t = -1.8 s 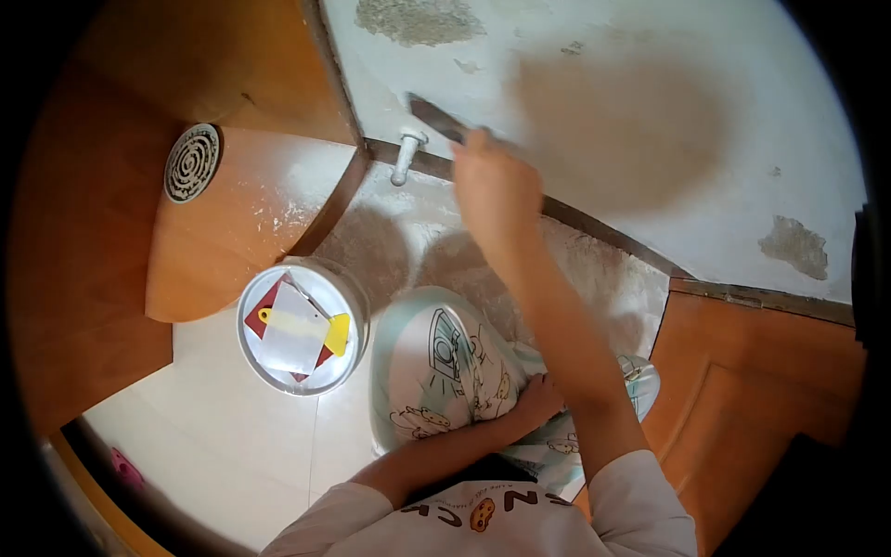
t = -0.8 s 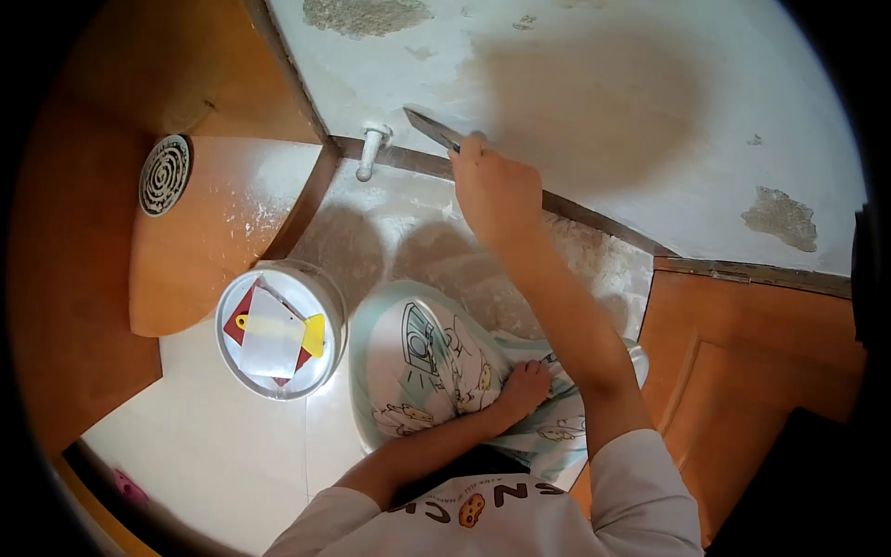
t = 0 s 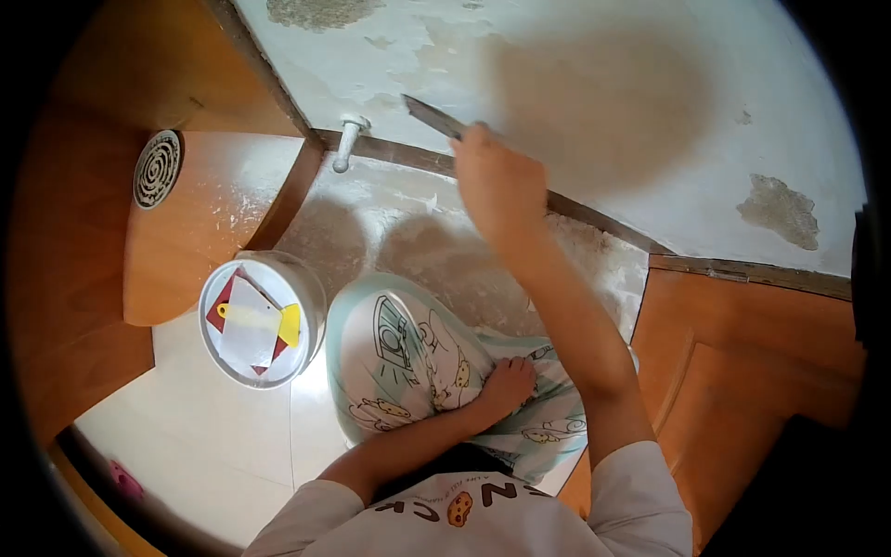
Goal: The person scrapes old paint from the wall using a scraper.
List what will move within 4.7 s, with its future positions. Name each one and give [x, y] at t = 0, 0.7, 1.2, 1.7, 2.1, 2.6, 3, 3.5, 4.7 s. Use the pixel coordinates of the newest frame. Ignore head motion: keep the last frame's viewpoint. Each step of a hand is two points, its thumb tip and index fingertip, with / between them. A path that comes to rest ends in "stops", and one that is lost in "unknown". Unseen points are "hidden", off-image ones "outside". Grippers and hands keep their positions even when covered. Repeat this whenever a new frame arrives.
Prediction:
metal scraper with black handle: [451, 128] [400, 115] [410, 117] [460, 152] [493, 255] [513, 252] [425, 106] [422, 109] [400, 107]
left hand: [519, 380]/[520, 373] [522, 384]/[520, 376] [519, 381]/[519, 377] [526, 408]/[527, 401] [248, 404]/[243, 402] [270, 366]/[261, 380] [268, 369]/[259, 379] [269, 369]/[259, 377] [268, 379]/[259, 385]
right hand: [454, 146]/[473, 152] [423, 136]/[434, 140] [449, 149]/[453, 147] [477, 166]/[489, 165] [495, 262]/[513, 266] [513, 255]/[540, 265] [435, 116]/[469, 126] [429, 121]/[459, 127] [395, 117]/[429, 115]

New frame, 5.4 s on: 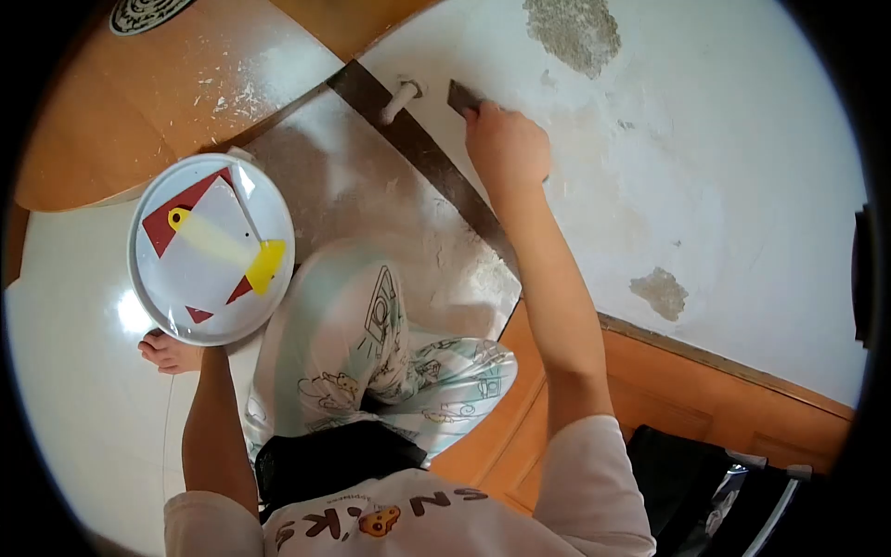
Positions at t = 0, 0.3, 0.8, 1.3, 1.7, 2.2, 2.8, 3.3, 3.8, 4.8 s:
metal scraper with black handle: [473, 106] [511, 126] [509, 125] [502, 134] [493, 134] [460, 102] [466, 92] [476, 83] [469, 54] [470, 62]
left hand: [157, 327]/[148, 334] [159, 326]/[146, 334] [160, 319]/[151, 326] [167, 320]/[157, 331] stops
right hand: [480, 118]/[497, 129] [510, 133]/[525, 147] [504, 133]/[515, 145] [497, 139]/[498, 154] [490, 140]/[494, 151] [468, 117]/[476, 130] [467, 104]/[476, 115] [473, 95]/[476, 102] [470, 67]/[488, 81] [489, 95]/[483, 96]

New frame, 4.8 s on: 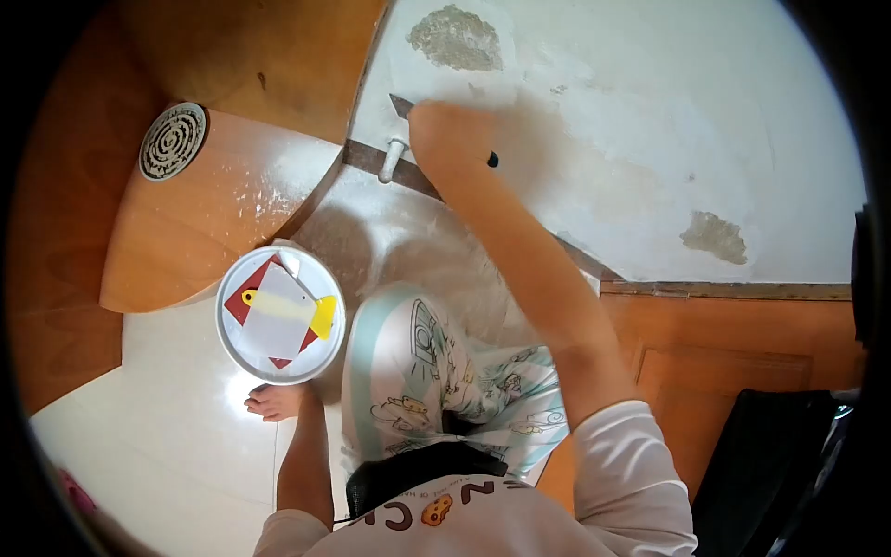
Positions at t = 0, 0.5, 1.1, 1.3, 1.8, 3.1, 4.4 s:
metal scraper with black handle: [411, 111] [413, 110] [407, 118] [403, 114] [397, 120] [462, 152] [472, 153]
right hand: [438, 129]/[437, 131] [434, 130]/[431, 131] [429, 141]/[429, 143] [425, 138]/[425, 139] [404, 142]/[404, 145] [462, 157]/[476, 167] [465, 158]/[481, 169]

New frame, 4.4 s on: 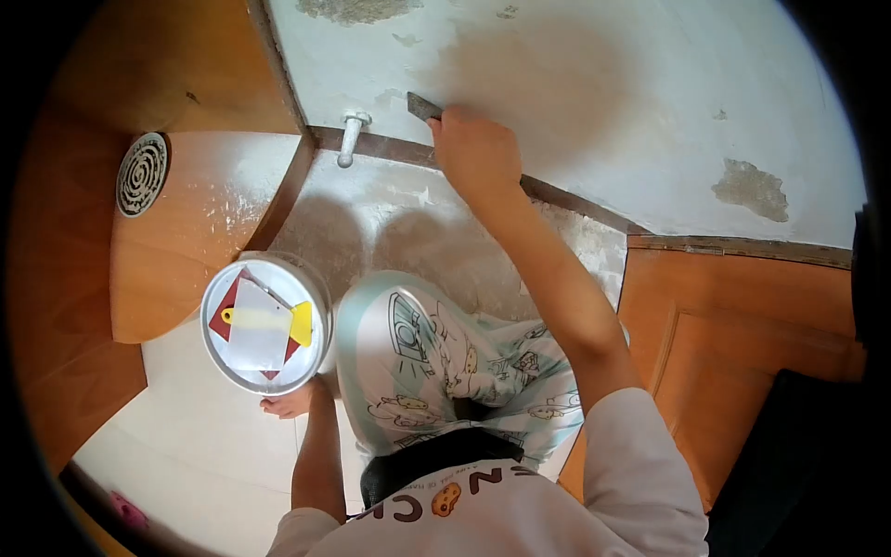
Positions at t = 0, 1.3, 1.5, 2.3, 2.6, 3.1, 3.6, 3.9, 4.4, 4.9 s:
metal scraper with black handle: [434, 114] [418, 113] [415, 110] [418, 95] [409, 101] [394, 104] [390, 108] [408, 105] [394, 121] [375, 114]
right hand: [426, 122]/[450, 130] [425, 124]/[445, 131] [419, 128]/[439, 136] [425, 114]/[431, 116] [423, 122]/[426, 127] [402, 122]/[408, 124] [412, 124]/[414, 126] [423, 126]/[425, 126] [413, 136]/[417, 136] [396, 128]/[399, 129]

